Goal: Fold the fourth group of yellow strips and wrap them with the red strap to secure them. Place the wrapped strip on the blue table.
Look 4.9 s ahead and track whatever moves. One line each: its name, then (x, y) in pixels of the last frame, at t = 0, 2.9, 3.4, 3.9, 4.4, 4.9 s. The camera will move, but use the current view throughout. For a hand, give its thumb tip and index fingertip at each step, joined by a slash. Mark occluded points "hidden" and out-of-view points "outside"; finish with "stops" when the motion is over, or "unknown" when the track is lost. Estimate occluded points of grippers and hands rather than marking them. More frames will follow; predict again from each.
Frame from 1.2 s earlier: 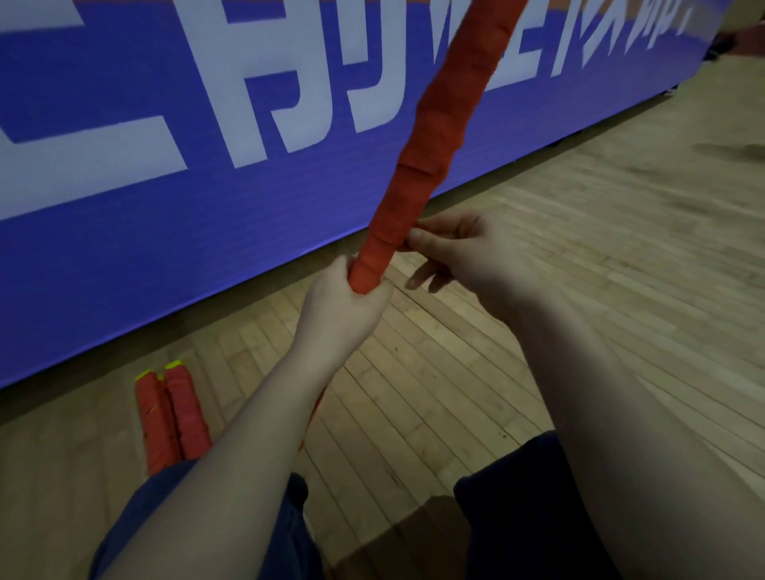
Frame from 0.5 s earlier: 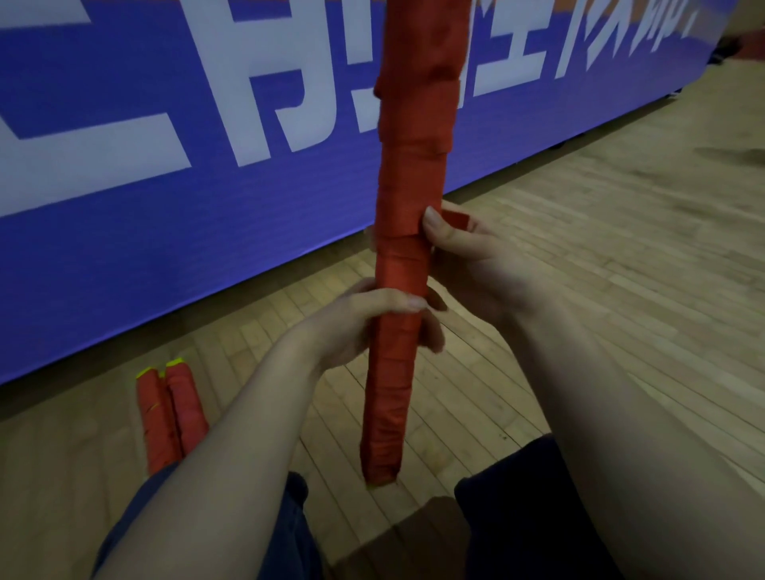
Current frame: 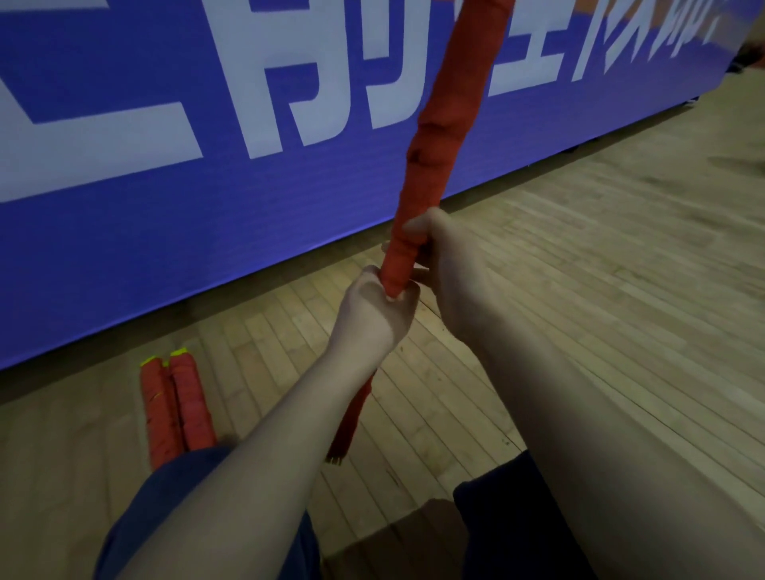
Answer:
yellow strip bundle wrapped in red strap: (414, 221) (187, 443) (196, 445) (201, 449) (226, 350) (171, 221)
bunch of red-wrapped yellow strip bundles: (177, 416) (152, 462) (155, 459) (163, 462) (195, 357) (116, 207)
left hand: (409, 279)/(404, 281) (181, 434)/(179, 444) (188, 437)/(182, 447) (199, 444)/(197, 445) (231, 352)/(212, 355) (180, 236)/(152, 237)
right hand: (399, 222)/(396, 231) (175, 399)/(193, 393) (169, 426)/(202, 423) (168, 430)/(188, 443) (195, 335)/(217, 344) (144, 206)/(171, 217)

